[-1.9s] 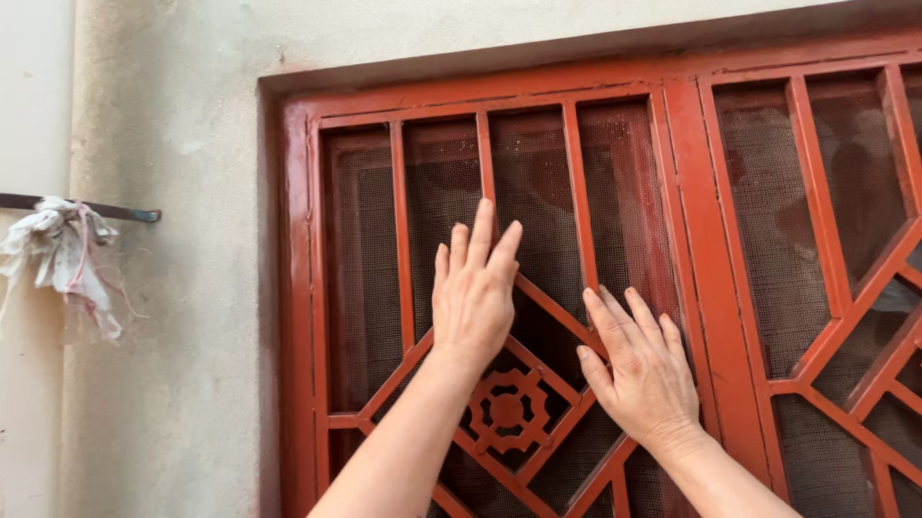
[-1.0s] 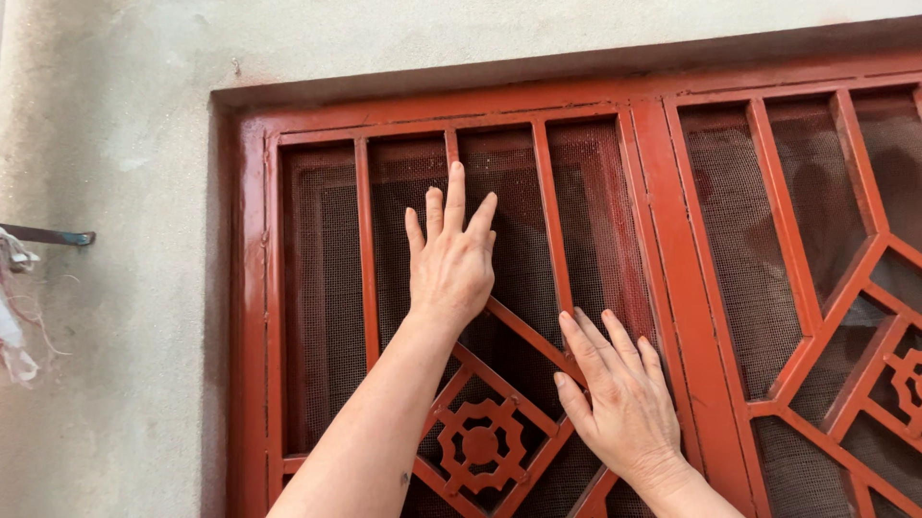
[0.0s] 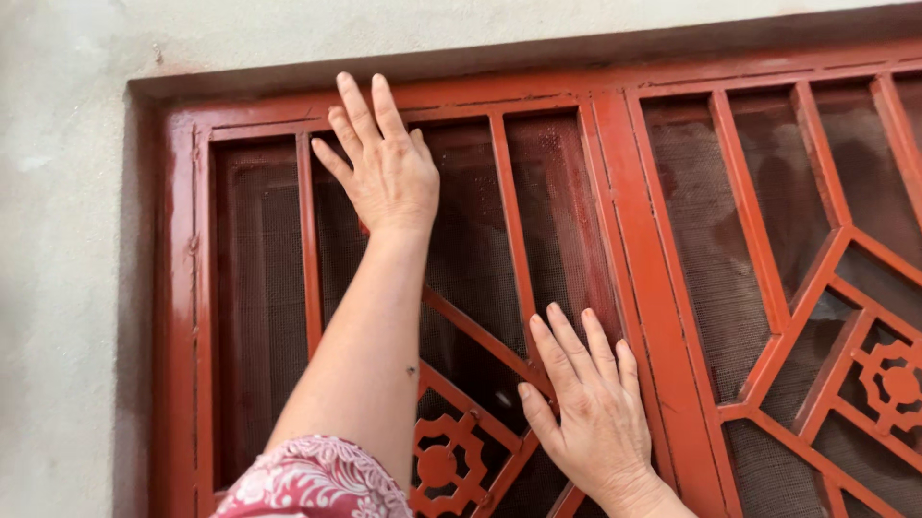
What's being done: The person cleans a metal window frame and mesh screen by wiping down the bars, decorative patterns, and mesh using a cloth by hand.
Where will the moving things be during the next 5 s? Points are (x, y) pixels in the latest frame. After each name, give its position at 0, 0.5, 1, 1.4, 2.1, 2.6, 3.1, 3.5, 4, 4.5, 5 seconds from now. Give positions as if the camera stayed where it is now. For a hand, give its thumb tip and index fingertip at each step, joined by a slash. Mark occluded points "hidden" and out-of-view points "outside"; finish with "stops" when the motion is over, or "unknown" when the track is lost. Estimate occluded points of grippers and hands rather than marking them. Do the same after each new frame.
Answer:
small red cleaning cloth: hidden hidden hidden (421, 276) (513, 197) (494, 118) (503, 189) (525, 261) (529, 330) (538, 335) (567, 374)
left hand: (413, 132)/(371, 75) (420, 194)/(375, 145) (436, 253)/(384, 210) (444, 290)/(404, 246) (545, 235)/(529, 180) (520, 156)/(510, 95) (520, 241)/(516, 168) (544, 308)/(532, 238) (542, 385)/(546, 311) (555, 406)/(581, 378) (624, 444)/(649, 413)
right hand: (525, 385)/(540, 319) (527, 394)/(538, 324) (528, 406)/(541, 326) (611, 361)/(613, 288) (610, 364)/(617, 291) (613, 363)/(622, 289) (629, 357)/(616, 295) (632, 371)/(637, 298) (648, 404)/(657, 331) (651, 404)/(662, 332) (656, 401)/(664, 333)

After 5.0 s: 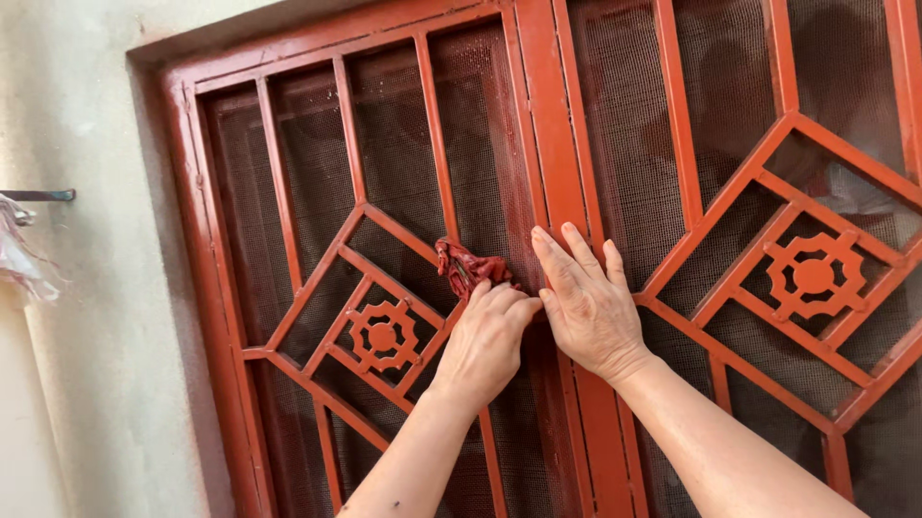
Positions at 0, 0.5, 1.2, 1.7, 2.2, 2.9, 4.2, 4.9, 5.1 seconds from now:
small red cleaning cloth: (470, 269) (464, 256) (402, 218) (441, 255) (400, 212) (426, 299) (404, 279) (355, 259) (357, 277)
left hand: (512, 322)/(538, 299) (482, 311)/(498, 284) (388, 260)/(425, 223) (425, 263)/(437, 253) (388, 249)/(413, 230) (409, 320)/(436, 285) (384, 291)/(400, 260) (345, 293)/(346, 257) (357, 316)/(349, 272)

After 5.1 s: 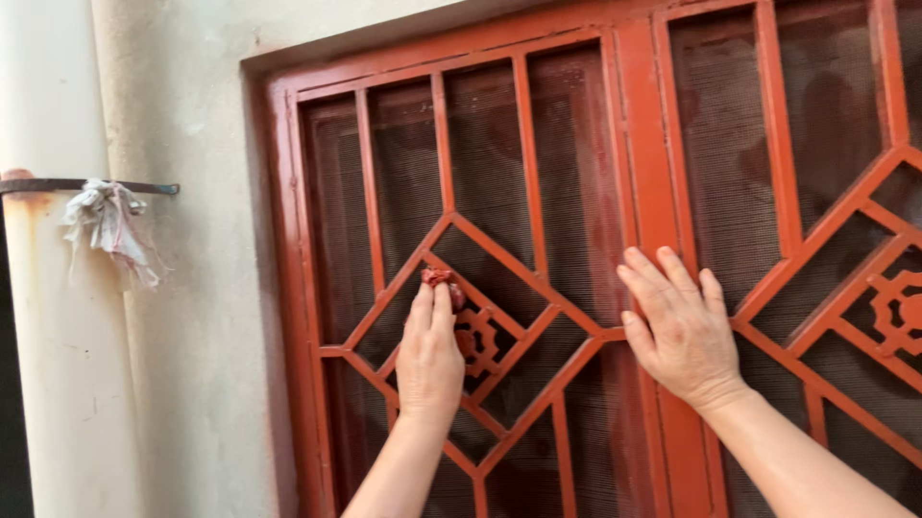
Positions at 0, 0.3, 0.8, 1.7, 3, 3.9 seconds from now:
small red cleaning cloth: (441, 283) (440, 289) (403, 336) hidden (373, 359) (401, 231)
left hand: (438, 322)/(435, 279) (433, 321)/(433, 285) (392, 370)/(401, 336) (358, 345)/(371, 332) (340, 378)/(369, 356) (349, 341)/(344, 288)
right hand: (628, 313)/(625, 266) (600, 315)/(613, 264) (515, 331)/(529, 291) (514, 335)/(527, 303) (516, 337)/(529, 312) (402, 238)/(397, 214)

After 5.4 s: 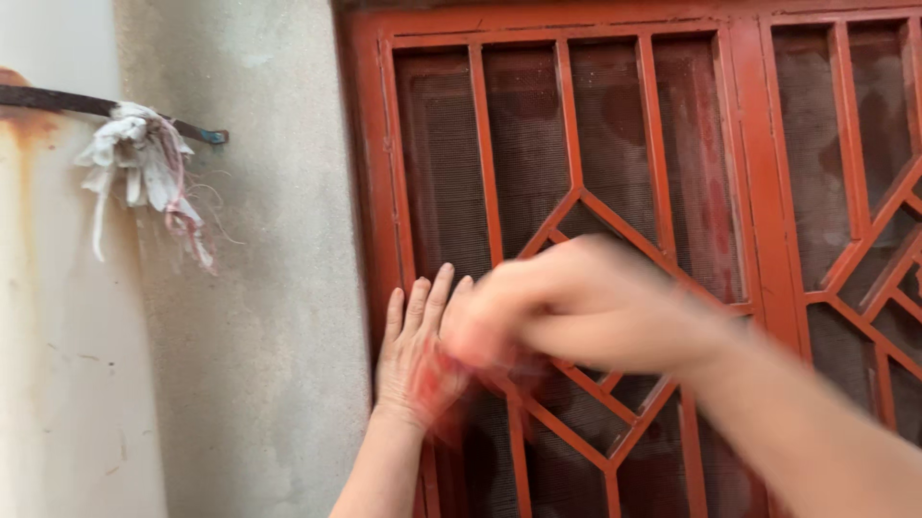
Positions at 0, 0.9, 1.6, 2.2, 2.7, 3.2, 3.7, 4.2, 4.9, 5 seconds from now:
small red cleaning cloth: (449, 377) (542, 214) (519, 239) (519, 243) (530, 233) (550, 262) (543, 287) (510, 331) (505, 367) (505, 370)
left hand: (473, 341)/(462, 275) (495, 346)/(461, 280) (496, 344)/(462, 278) (495, 348)/(458, 281) (499, 351)/(461, 282) (500, 356)/(467, 284) (501, 357)/(467, 285) (491, 351)/(466, 288) (481, 344)/(464, 293) (480, 343)/(462, 293)
right hand: (509, 309)/(473, 314) (554, 220)/(541, 219) (537, 242)/(525, 251) (517, 271)/(512, 269) (555, 251)/(541, 246) (566, 288)/(555, 278) (554, 298)/(544, 295) (524, 343)/(510, 341) (513, 403)/(501, 384) (521, 410)/(502, 384)

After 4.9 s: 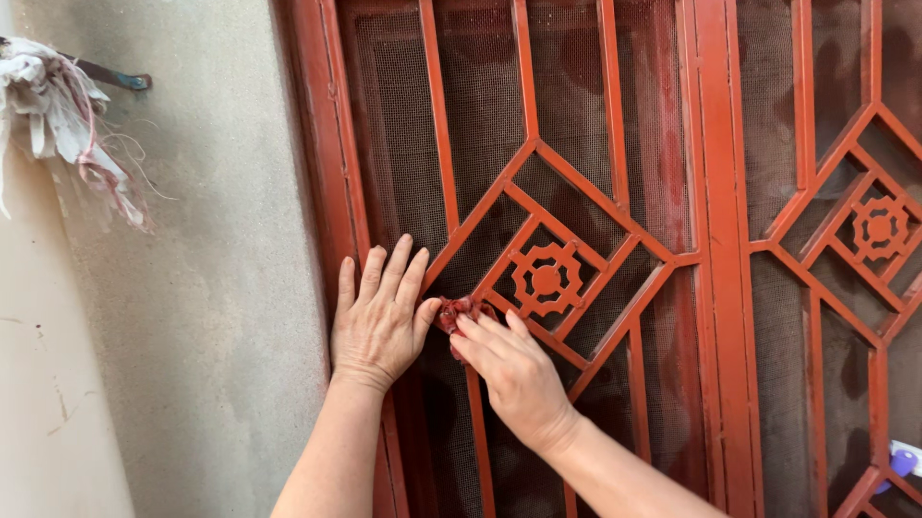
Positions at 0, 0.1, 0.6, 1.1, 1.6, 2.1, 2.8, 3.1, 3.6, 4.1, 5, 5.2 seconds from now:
small red cleaning cloth: (460, 319) (460, 322) (503, 362) (528, 380) (474, 350) (525, 384) (573, 348) (632, 278) (591, 338) (628, 287) (619, 306) (606, 330)
left hand: (438, 298)/(420, 248) (437, 297)/(418, 248) (437, 298)/(417, 253) (438, 298)/(419, 253) (433, 299)/(416, 255) (439, 295)/(416, 253) (479, 324)/(438, 261) (478, 323)/(440, 262) (475, 324)/(441, 265) (474, 323)/(440, 275) stops
right hand: (467, 353)/(455, 336) (475, 360)/(457, 336) (531, 384)/(508, 355) (547, 397)/(531, 367) (492, 361)/(477, 328) (546, 401)/(530, 371) (604, 357)/(574, 345) (658, 276)/(634, 268) (606, 364)/(586, 352) (659, 305)/(625, 290) (632, 342)/(601, 327) (603, 371)/(585, 350)

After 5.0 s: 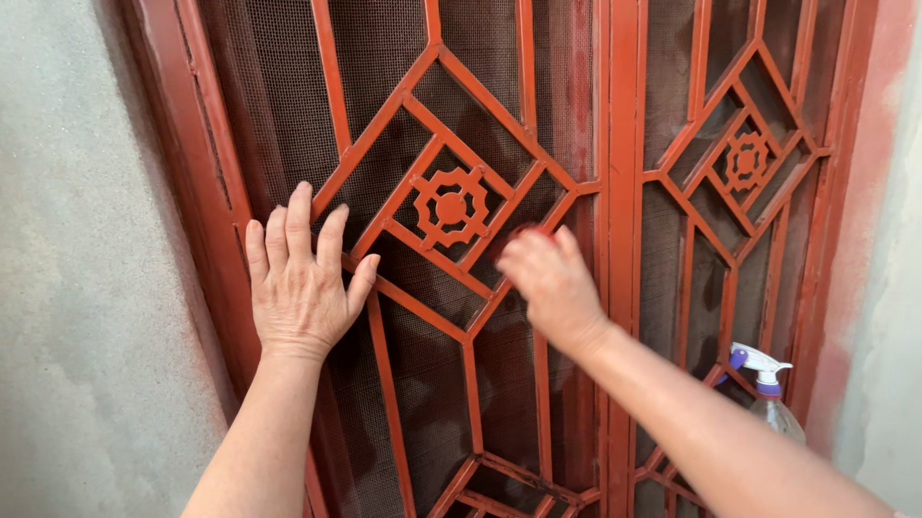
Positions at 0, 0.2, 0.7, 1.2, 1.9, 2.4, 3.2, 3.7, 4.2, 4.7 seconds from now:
small red cleaning cloth: (524, 237) (512, 261) (512, 206) (499, 189) (438, 138) (489, 184) (492, 178) (468, 207) (449, 204) (439, 177)
left hand: (374, 258)/(335, 210) (373, 259)/(335, 212) (372, 261)/(334, 213) (374, 261)/(339, 224) (373, 261)/(339, 230) (375, 262)/(341, 226) (386, 272)/(347, 207) (387, 271)/(346, 212) (386, 271)/(349, 220) (385, 270)/(348, 220)
right hand: (535, 272)/(507, 259) (508, 301)/(491, 281) (549, 213)/(516, 185) (527, 221)/(505, 173) (440, 157)/(432, 103) (500, 187)/(483, 153) (505, 192)/(491, 162) (445, 273)/(454, 216) (424, 306)/(440, 221) (389, 280)/(417, 188)

